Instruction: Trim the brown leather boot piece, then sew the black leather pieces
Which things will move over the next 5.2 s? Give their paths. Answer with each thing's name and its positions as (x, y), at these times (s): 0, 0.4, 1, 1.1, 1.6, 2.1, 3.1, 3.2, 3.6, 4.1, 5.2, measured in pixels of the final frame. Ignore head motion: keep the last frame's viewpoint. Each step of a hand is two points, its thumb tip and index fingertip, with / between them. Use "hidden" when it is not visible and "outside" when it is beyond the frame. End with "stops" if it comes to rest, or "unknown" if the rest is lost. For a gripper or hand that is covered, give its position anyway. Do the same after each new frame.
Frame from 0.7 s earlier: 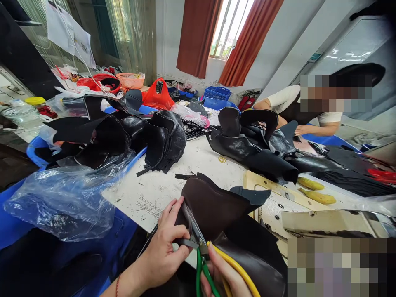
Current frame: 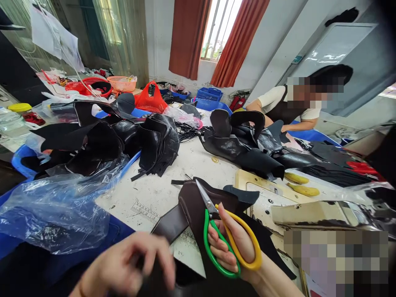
brown leather boot piece: (195, 227) (192, 235) (206, 256) (207, 259) (210, 266) (215, 270) (192, 257) (192, 258) (194, 259) (198, 260) hidden
scissors with green and yellow handles: (220, 227) (224, 227) (241, 276) (242, 278) (247, 286) (246, 292) (232, 294) (230, 292) (235, 293) outside (229, 242)
left hand: (135, 288)/(135, 284) (185, 228)/(180, 213) (198, 262)/(187, 217) (200, 268)/(189, 221) (207, 278)/(190, 223) (221, 288)/(186, 218) (177, 250)/(181, 248) (178, 252)/(181, 249) (184, 255)/(184, 241) (186, 252)/(186, 246) unknown
right hand: (215, 203)/(216, 237) (223, 205)/(222, 239) outside/(252, 276) outside/(252, 280) (259, 285)/(262, 296) (259, 288)/outside outside/(244, 295) (244, 296)/(242, 294) (245, 293)/outside outside (235, 255)/(234, 240)

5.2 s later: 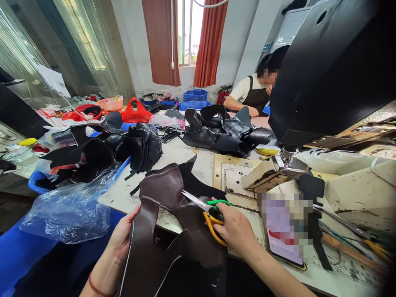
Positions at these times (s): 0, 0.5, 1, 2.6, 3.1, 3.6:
scissors with green and yellow handles: (209, 211) (208, 213) (216, 228) (258, 233) (259, 242) (261, 251)
right hand: (215, 220)/(212, 209) (217, 222)/(214, 212) (225, 231)/(227, 222) (249, 236)/(262, 237) unknown

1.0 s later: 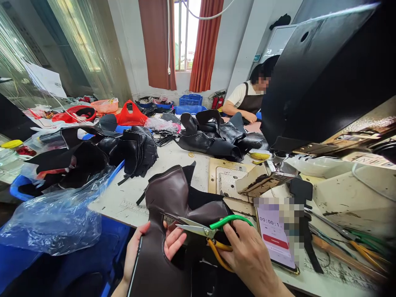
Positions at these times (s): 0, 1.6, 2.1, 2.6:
scissors with green and yellow handles: (212, 233) (253, 238) (254, 247) (256, 257)
left hand: (157, 222)/(165, 222) (146, 220)/(153, 217) (138, 215)/(155, 212) unknown
right hand: (221, 237)/(222, 227) (245, 242)/(257, 242) unknown

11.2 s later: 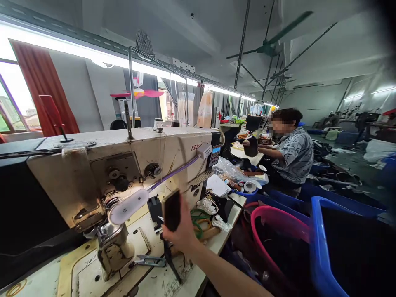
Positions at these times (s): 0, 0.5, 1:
smartphone: (172, 210) (154, 199) (158, 209)
right hand: (167, 223)/(182, 193) (149, 217)/(159, 189) unknown

